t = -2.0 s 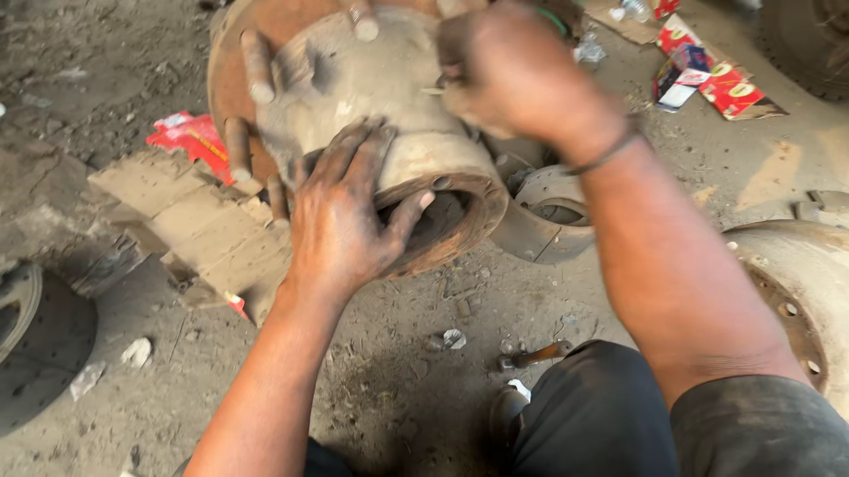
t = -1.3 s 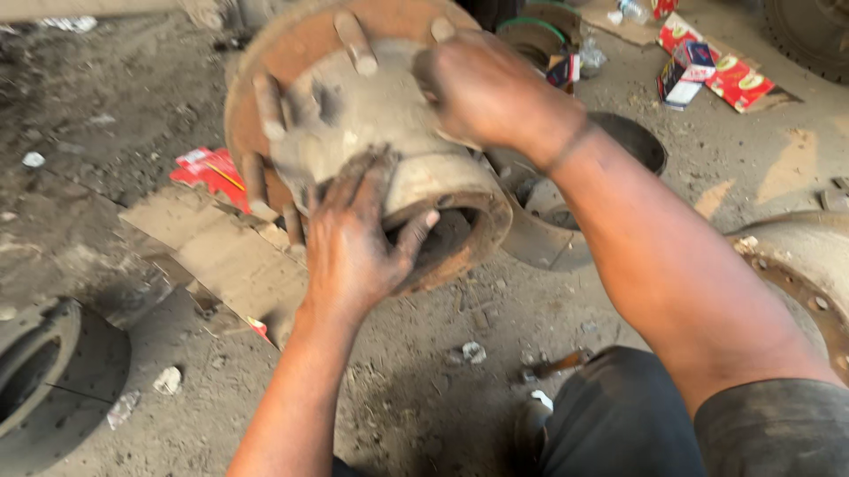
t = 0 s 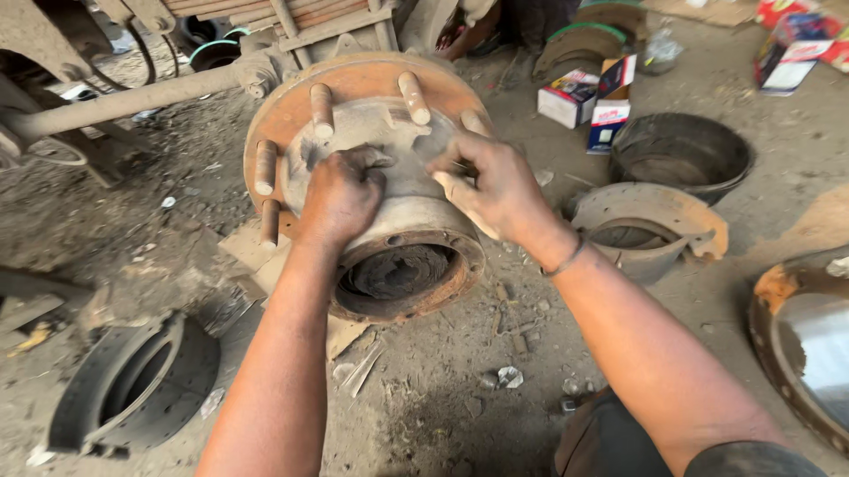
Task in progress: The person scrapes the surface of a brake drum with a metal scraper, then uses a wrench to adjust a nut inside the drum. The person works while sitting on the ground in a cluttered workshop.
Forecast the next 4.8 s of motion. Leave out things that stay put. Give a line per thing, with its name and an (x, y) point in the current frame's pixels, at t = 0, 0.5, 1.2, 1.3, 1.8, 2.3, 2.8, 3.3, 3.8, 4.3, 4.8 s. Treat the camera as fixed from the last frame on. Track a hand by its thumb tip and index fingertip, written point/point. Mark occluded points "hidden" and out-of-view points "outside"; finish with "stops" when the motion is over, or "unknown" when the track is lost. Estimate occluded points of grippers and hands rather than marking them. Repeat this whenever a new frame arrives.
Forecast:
flat metal scraper blade: (444, 168) (443, 175) (443, 184) (437, 193) (450, 194) (456, 190) (446, 184) (446, 174) (458, 183) (443, 201) (446, 188)
left hand: (375, 174)/(386, 158) (361, 176)/(375, 167) (354, 213)/(358, 196) (337, 215)/(346, 192) (357, 241)/(349, 207) (394, 250)/(365, 203) (391, 248)/(360, 207) (393, 245)/(369, 199) (384, 243)/(361, 205) (346, 243)/(334, 222) (337, 227)/(340, 218)
right hand: (447, 179)/(450, 171) (428, 173)/(426, 173) (427, 197)/(433, 196) (429, 204)/(433, 201) (442, 201)/(440, 194) (454, 190)/(444, 187) (453, 189)/(440, 181) (452, 176)/(440, 169) (455, 182)/(441, 173) (444, 204)/(433, 197) (449, 191)/(433, 186)

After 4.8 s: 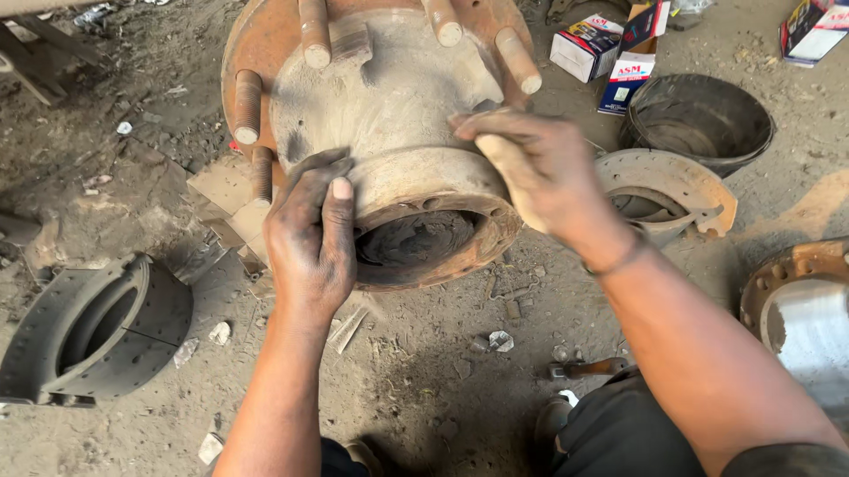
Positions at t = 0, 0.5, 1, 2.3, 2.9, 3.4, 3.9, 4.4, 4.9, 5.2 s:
flat metal scraper blade: (478, 136) (448, 133) (432, 131) (478, 79) (430, 77) (394, 114) (411, 110) (429, 100) (405, 115) (436, 70)
rusty wheel hub drum with studs: (387, 119) (381, 121) (376, 119) (377, 116) (373, 120) (366, 119) (365, 135) (361, 132) (365, 128) (362, 125)
left hand: (345, 178)/(347, 165) (358, 179)/(365, 151) (368, 178)/(370, 150) (338, 163)/(344, 135) (334, 162)/(348, 137) (329, 166)/(346, 142) stops
right hand: (482, 140)/(462, 132) (456, 133)/(436, 130) (437, 131)/(424, 131) (481, 57)/(467, 60) (439, 66)/(430, 67) (402, 95)/(410, 93) (419, 76)/(406, 90) (424, 51)/(436, 70) (421, 71)/(445, 95) (459, 43)/(475, 81)

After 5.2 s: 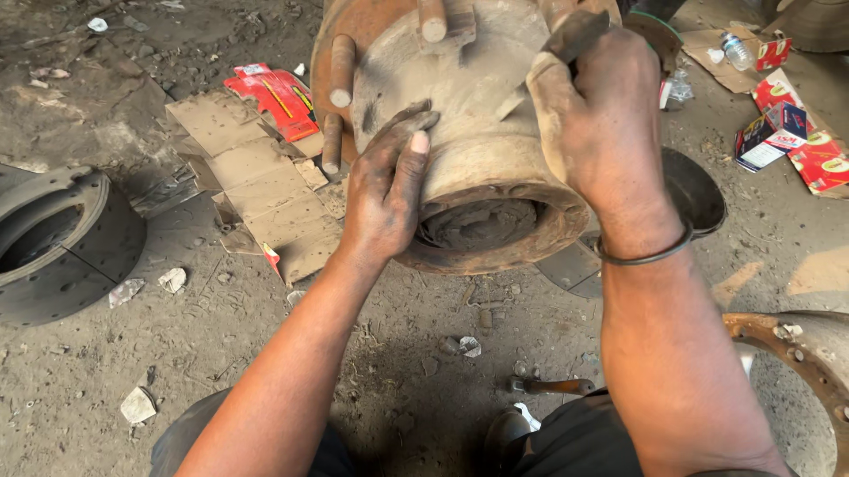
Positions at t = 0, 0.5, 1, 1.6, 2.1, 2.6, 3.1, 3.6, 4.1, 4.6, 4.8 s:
flat metal scraper blade: (537, 77) (500, 96) (514, 91) (560, 91) (567, 137) (574, 138) (555, 146) (565, 142) (558, 129) (553, 123) (561, 123)
rusty wheel hub drum with studs: (467, 106) (463, 112) (463, 122) (472, 107) (486, 101) (483, 103) (501, 102) (499, 98) (507, 96) stops
left hand: (424, 139)/(435, 118) (420, 138)/(431, 118) (418, 138)/(430, 116) (424, 142)/(435, 119) (453, 154)/(460, 130) (466, 172)/(460, 135) (504, 201)/(489, 138) (512, 211)/(496, 140) (515, 207)/(499, 143) stops
right hand: (569, 60)/(571, 98) (535, 77)/(542, 96) (547, 64)/(541, 76) (599, 56)/(594, 64) (562, 143)/(555, 128) (580, 135)/(567, 135) (555, 155)/(546, 133) (556, 151)/(548, 134) (560, 140)/(553, 128) (570, 133)/(568, 154) (583, 121)/(567, 139)

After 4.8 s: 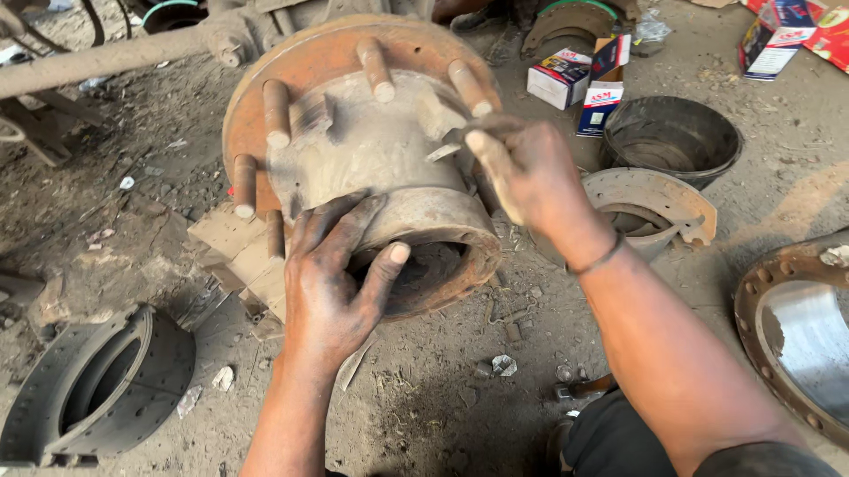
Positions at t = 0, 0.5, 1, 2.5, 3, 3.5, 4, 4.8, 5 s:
flat metal scraper blade: (458, 147) (455, 153) (440, 156) (422, 140) (416, 142) (421, 140) (417, 138) (417, 149) (410, 132)
rusty wheel hub drum with studs: (369, 159) (372, 159) (370, 158) (354, 166) (351, 170) stops
left hand: (407, 248)/(377, 198) (411, 251)/(377, 201) (415, 253)/(379, 197) (411, 226)/(380, 187) (398, 221)/(375, 191) (387, 215)/(368, 194) (378, 208)/(365, 193) (344, 201)/(359, 199) (349, 202)/(362, 203)
right hand: (471, 140)/(474, 156) (461, 162)/(456, 151) (444, 167)/(444, 156) (423, 140)/(418, 125) (418, 133)/(417, 126) (424, 145)/(409, 132) (425, 145)/(402, 135) (419, 148)/(404, 132) (407, 133)/(409, 131)

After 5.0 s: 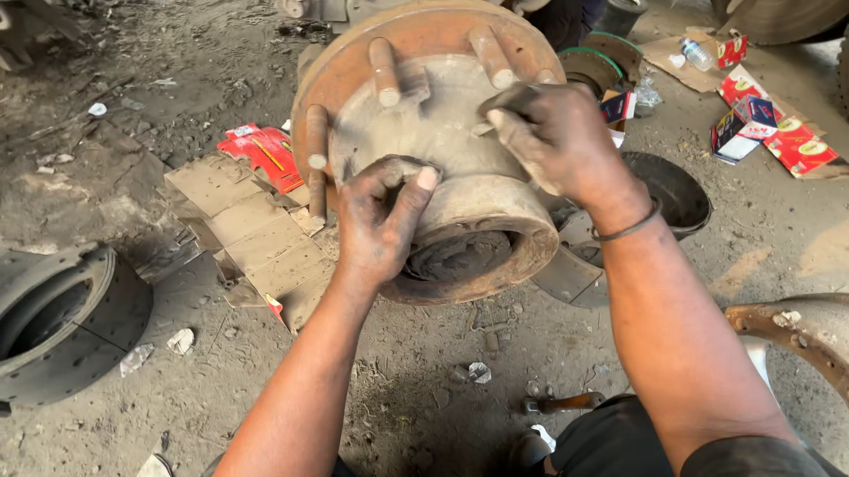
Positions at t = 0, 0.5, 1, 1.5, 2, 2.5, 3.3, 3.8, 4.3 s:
flat metal scraper blade: (488, 126) (482, 119) (490, 140) (489, 152) (485, 130) (488, 118) (462, 118) (456, 104) (454, 114)
left hand: (430, 177)/(433, 182) (435, 176)/(432, 189) (450, 198)/(438, 178) (444, 191)/(441, 177) (439, 189)/(438, 177) (435, 191)/(435, 182) (441, 188)/(439, 178) stops
right hand: (488, 126)/(486, 125) (481, 134)/(477, 127) (488, 143)/(479, 130) (484, 148)/(475, 133) (478, 137)/(471, 122) (480, 121)/(472, 108) (460, 127)/(455, 108) (447, 113)/(452, 102) (442, 123)/(446, 112)

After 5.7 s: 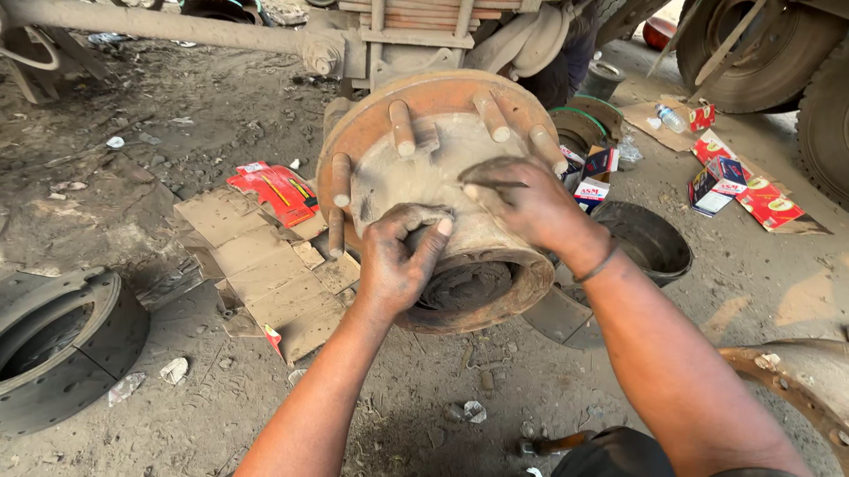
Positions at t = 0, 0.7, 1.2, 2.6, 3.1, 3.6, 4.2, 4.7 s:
flat metal scraper blade: (480, 186) (479, 169) (491, 178) (508, 163) (533, 210) (532, 217) (523, 231) (510, 215)
left hand: (446, 225)/(445, 215) (449, 223)/(445, 215) (450, 223)/(443, 219) (446, 224)/(445, 216) (470, 213)/(464, 194) (489, 216)/(486, 212) (469, 210)/(460, 202) (452, 210)/(429, 216)
right hand: (470, 189)/(465, 178) (479, 181)/(467, 169) (486, 185)/(481, 173) (496, 181)/(501, 167) (523, 211)/(529, 206) (534, 224)/(522, 216) (528, 234)/(521, 221) (517, 225)/(512, 215)

